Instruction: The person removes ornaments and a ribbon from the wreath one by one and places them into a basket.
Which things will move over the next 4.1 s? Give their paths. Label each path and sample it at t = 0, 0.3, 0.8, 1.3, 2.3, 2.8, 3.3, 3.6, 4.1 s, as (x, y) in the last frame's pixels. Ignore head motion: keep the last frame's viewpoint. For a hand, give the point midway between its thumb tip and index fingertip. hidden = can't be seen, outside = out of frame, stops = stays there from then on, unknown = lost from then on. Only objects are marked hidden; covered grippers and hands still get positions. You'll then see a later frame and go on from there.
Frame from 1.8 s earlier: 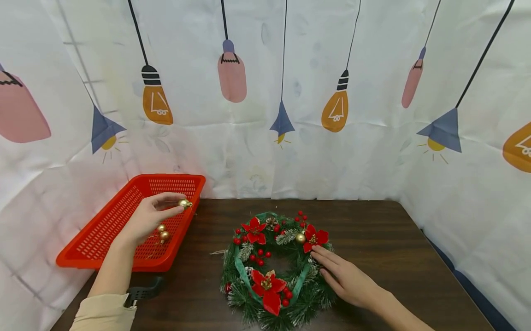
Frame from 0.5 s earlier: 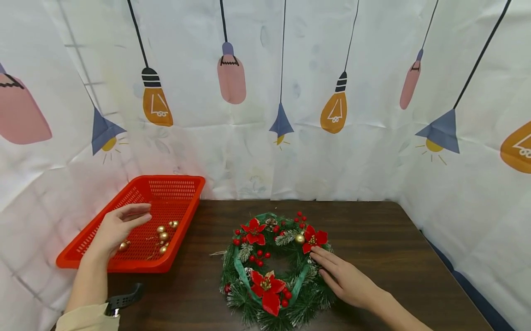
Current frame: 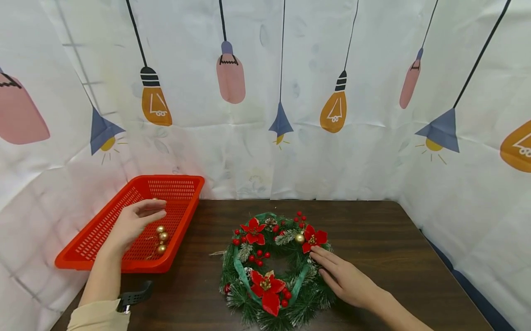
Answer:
left hand: (154, 209) (173, 207) (200, 211) (229, 215) (277, 221) (292, 230) (294, 240) stops

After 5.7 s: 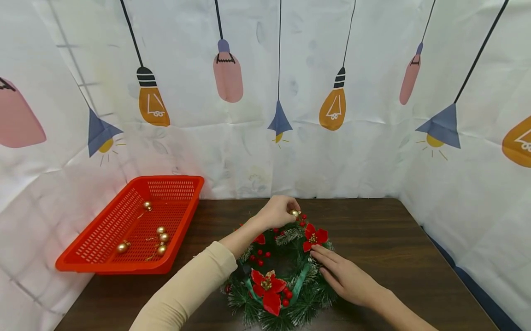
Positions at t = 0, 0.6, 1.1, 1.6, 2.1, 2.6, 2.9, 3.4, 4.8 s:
small gold ball ornament: (295, 214) (293, 209) (293, 207) (291, 209) (285, 208) (278, 204) (272, 201) (262, 198) (211, 197)
left hand: (291, 217) (288, 211) (288, 209) (286, 210) (281, 210) (274, 206) (268, 203) (258, 199) (204, 198)

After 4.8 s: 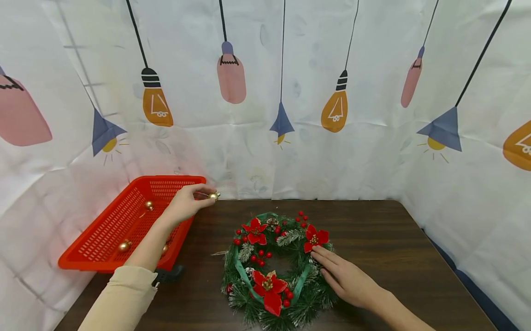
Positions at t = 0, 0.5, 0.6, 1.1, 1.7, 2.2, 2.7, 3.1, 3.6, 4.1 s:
small gold ball ornament: (213, 197) (192, 201) (188, 202) (173, 207) (166, 237) hidden hidden hidden hidden hidden
left hand: (206, 198) (184, 202) (179, 203) (165, 207) (152, 216) (160, 216) (173, 217) (191, 221) (210, 239) (221, 248)

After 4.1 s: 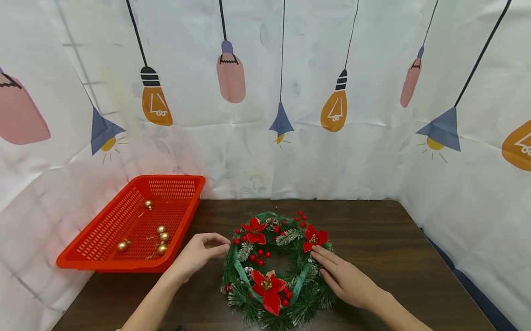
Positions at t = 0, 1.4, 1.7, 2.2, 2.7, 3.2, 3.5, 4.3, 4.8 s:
green satin ribbon: (239, 268) (237, 263) (233, 259) (228, 249) (225, 242) (218, 236) (210, 232) (178, 213) (157, 204)
left hand: (220, 248) (227, 251) (223, 250) (217, 244) (213, 240) (207, 237) (200, 231) (167, 211) (138, 195)

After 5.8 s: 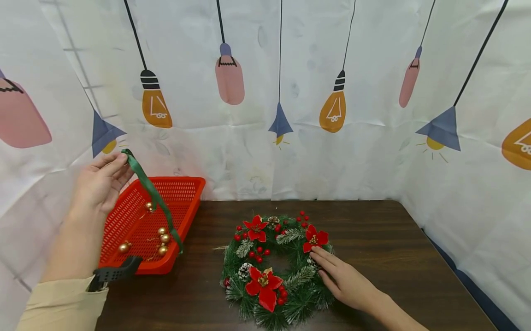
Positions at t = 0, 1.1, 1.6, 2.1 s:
green satin ribbon: (149, 187) (116, 163) (128, 180) hidden
left hand: (112, 155) (75, 118) (94, 142) unknown

